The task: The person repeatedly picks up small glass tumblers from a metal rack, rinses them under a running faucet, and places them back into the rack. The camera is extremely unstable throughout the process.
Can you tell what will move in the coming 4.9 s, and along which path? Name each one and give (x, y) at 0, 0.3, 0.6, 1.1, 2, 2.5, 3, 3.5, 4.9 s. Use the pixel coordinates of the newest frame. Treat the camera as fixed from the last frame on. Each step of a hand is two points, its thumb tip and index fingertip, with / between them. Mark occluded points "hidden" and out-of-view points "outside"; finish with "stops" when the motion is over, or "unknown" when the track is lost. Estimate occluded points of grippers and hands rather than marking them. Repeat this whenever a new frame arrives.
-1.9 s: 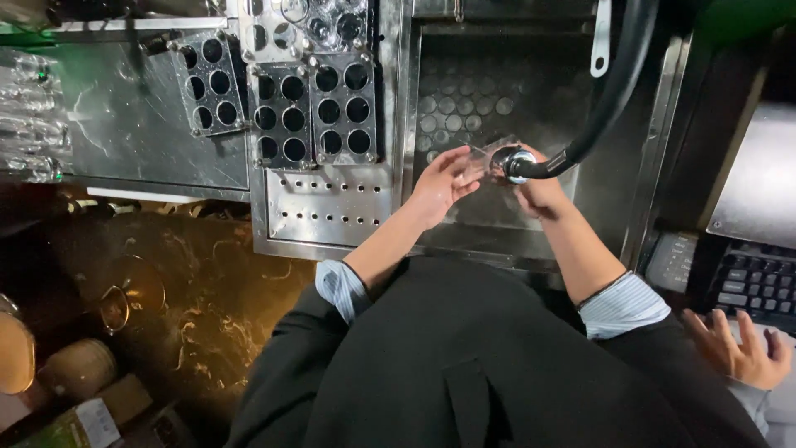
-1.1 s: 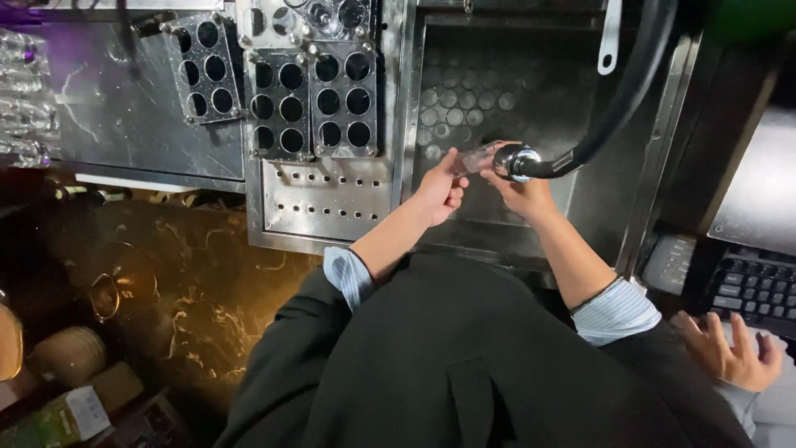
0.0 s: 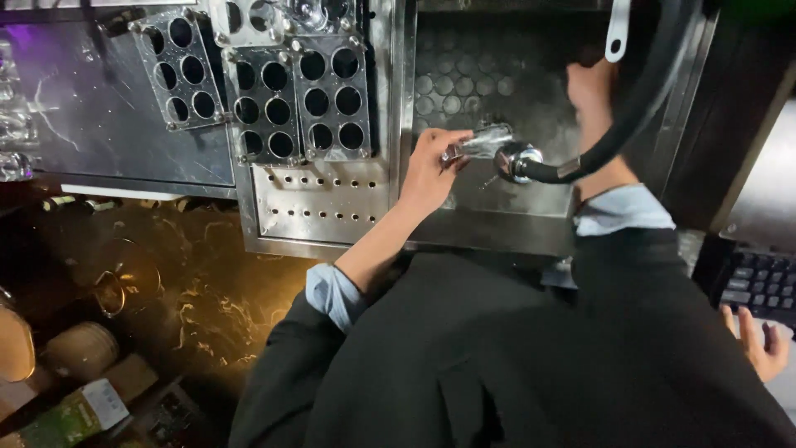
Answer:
clear shot glass: (475, 144) (420, 124) (417, 107) (359, 32) outside outside outside outside hidden
clear shot glass: hidden hidden (558, 102) (465, 155) (473, 151) (475, 159) (483, 165) (484, 160) (475, 171)
left hand: (464, 158)/(473, 134) (427, 139)/(406, 100) (417, 122)/(395, 89) (346, 24)/(378, 15) (452, 126)/(450, 125) (457, 150)/(456, 135) (490, 177)/(479, 163) (482, 180)/(475, 157) (471, 166)/(475, 158)
right hand: (574, 66)/(601, 49) (575, 89)/(587, 83) (554, 113)/(556, 117) (493, 178)/(484, 166) (490, 168)/(496, 164) (486, 168)/(485, 170) (497, 139)/(495, 151) (510, 117)/(504, 124) (474, 152)/(491, 137)

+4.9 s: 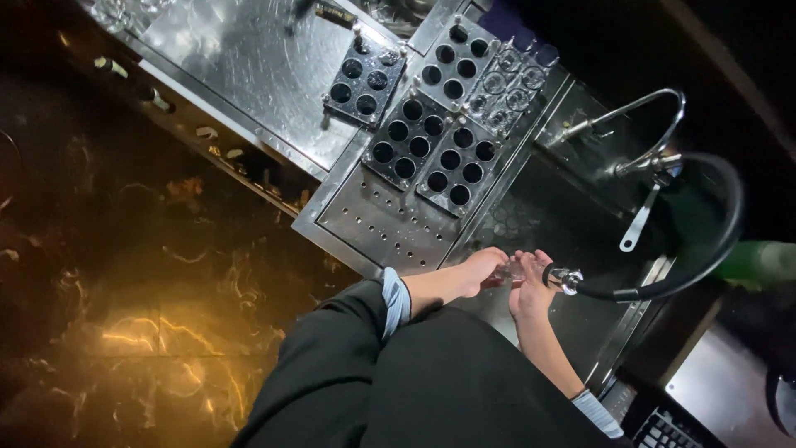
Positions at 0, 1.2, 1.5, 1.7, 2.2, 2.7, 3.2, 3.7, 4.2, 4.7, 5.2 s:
clear shot glass: (510, 270) (507, 272) (519, 266) (517, 264) (535, 232) (540, 194) (463, 25) hidden hidden hidden hidden
clear shot glass: hidden hidden hidden hidden hidden (537, 260) (503, 250) (503, 256) (525, 257) (526, 255) (499, 265)
left hand: (505, 265)/(509, 261) (508, 260)/(503, 268) (525, 278)/(522, 265) (514, 271)/(528, 252) (521, 241)/(522, 217) (541, 195)/(537, 164) (458, 29)/(458, 16) unknown
right hand: (524, 255)/(538, 252) (527, 256)/(538, 254) (525, 258)/(540, 253) (547, 254)/(543, 256) (530, 254)/(543, 244) (537, 263)/(543, 270) (503, 267)/(506, 261) (504, 272)/(508, 266) (520, 266)/(527, 265) (523, 269)/(532, 263) (509, 254)/(514, 245)

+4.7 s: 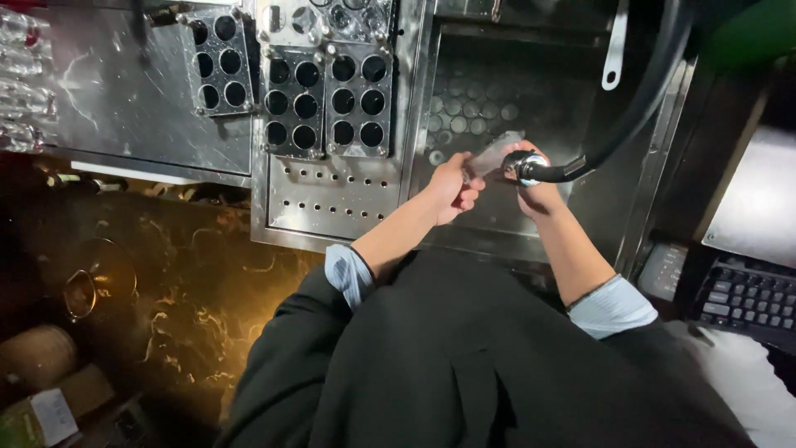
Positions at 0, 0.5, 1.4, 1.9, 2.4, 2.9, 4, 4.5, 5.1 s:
clear shot glass: (493, 156) (473, 178) (485, 175) (490, 159) (444, 157) (433, 151) outside hidden hidden
clear shot glass: hidden hidden hidden hidden (512, 140) (474, 172) (479, 168) (497, 169) (478, 187)
left hand: (467, 157)/(482, 169) (461, 183)/(462, 172) (476, 175)/(475, 166) (492, 173)/(489, 147) (428, 173)/(428, 139) (414, 140)/(433, 123) outside (479, 198)/(480, 157) (473, 196)/(478, 180)
right hand: (499, 171)/(507, 159) (478, 162)/(483, 147) (488, 156)/(504, 135) (527, 129)/(531, 121) (511, 151)/(521, 148) (486, 187)/(492, 181) (484, 186)/(486, 179) (500, 190)/(507, 186) (492, 154)/(498, 144)

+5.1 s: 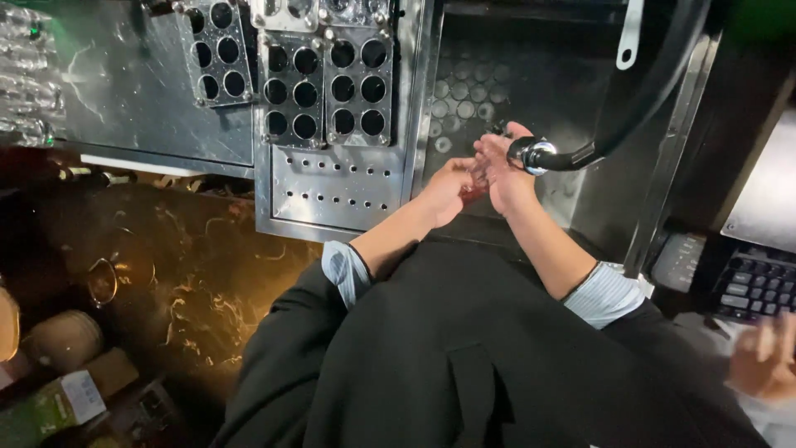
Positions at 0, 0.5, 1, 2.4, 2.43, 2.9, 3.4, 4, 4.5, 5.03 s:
clear shot glass: (483, 172) (483, 164) (492, 153) (421, 133) (421, 135) (417, 131) outside outside hidden hidden
clear shot glass: hidden hidden hidden (474, 153) (473, 154) (478, 154) (477, 155) (480, 155) (499, 153) (482, 157)
left hand: (477, 182)/(482, 164) (470, 149)/(477, 172) (490, 163)/(490, 140) (402, 106)/(427, 94) (400, 105)/(426, 94) (395, 109)/(433, 110) (259, 10)/outside (406, 95)/(410, 86) (488, 155)/(494, 148) (457, 146)/(471, 172)
right hand: (497, 137)/(504, 125) (481, 147)/(499, 129) (506, 133)/(515, 129) (487, 167)/(495, 161) (483, 168)/(491, 160) (494, 166)/(490, 167) (498, 167)/(483, 159) (491, 164)/(489, 158) (503, 145)/(508, 144) (491, 135)/(504, 122)

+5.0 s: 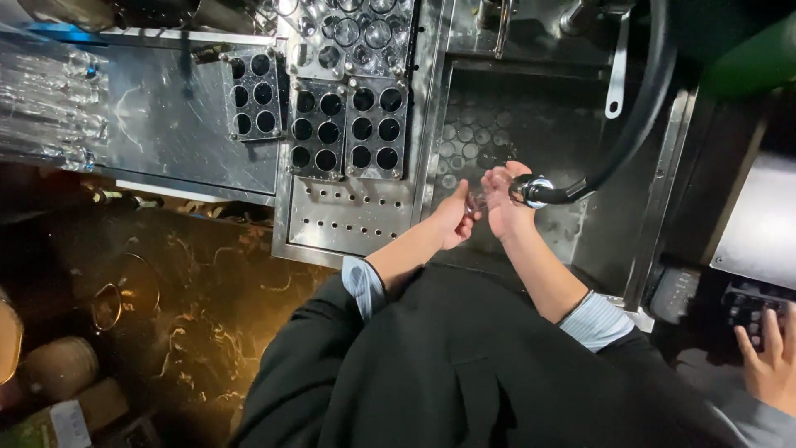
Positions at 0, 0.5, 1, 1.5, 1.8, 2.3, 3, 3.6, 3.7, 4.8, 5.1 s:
clear shot glass: (488, 194) (487, 197) (487, 195) (496, 188) (480, 184) (432, 147) (390, 174) (290, 45) (311, 45) (312, 36) (312, 36)
clear shot glass: hidden hidden hidden hidden hidden hidden hidden (501, 188) (491, 203) (498, 179) (500, 193)
left hand: (465, 183)/(478, 207) (475, 184)/(480, 202) (475, 189)/(480, 204) (484, 184)/(486, 190) (484, 189)/(478, 170) (449, 154)/(431, 132) (383, 147)/(394, 144) (300, 56)/(290, 36) (315, 50)/(307, 29) (491, 197)/(493, 169) (495, 182)/(502, 196)
right hand: (496, 174)/(509, 163) (496, 174)/(512, 170) (487, 177)/(507, 168) (496, 176)/(520, 159) (533, 153)/(541, 148) (531, 155)/(546, 155) (545, 146)/(554, 152) (523, 201)/(527, 195) (508, 212)/(511, 206) (516, 198)/(522, 177) (522, 159)/(514, 163)

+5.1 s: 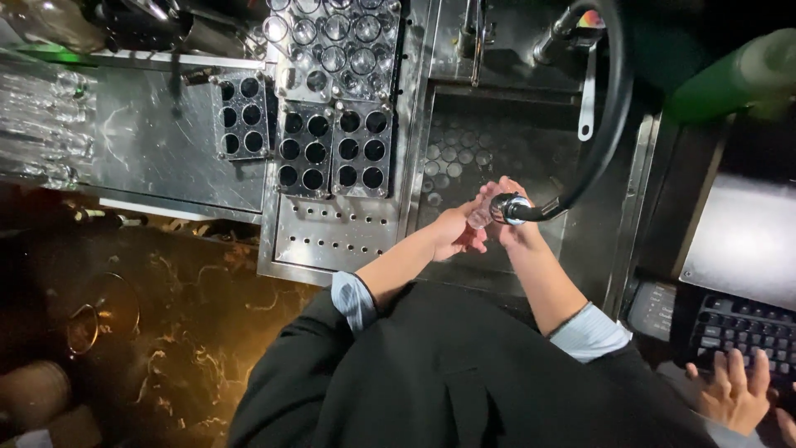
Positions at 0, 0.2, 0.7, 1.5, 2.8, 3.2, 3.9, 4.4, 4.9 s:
clear shot glass: (485, 212) (480, 207) (465, 215) (484, 210) (472, 188) (427, 159) (293, 115) (282, 76) (275, 68)
clear shot glass: hidden hidden hidden hidden hidden hidden (488, 218) (475, 212) (472, 212)
left hand: (480, 201)/(488, 215) (478, 219)/(475, 206) (458, 200)/(461, 208) (476, 202)/(479, 210) (470, 192)/(458, 176) (407, 152)/(384, 124) (307, 120)/(286, 99) (292, 84)/(276, 71) (397, 151)/(405, 148)
right hand: (506, 179)/(499, 183) (496, 183)/(492, 187) (479, 196)/(495, 185) (491, 197)/(510, 181) (521, 180)/(517, 175) (509, 166)/(521, 169) (500, 228)/(509, 212) (482, 222)/(492, 218) (488, 226)/(487, 220)

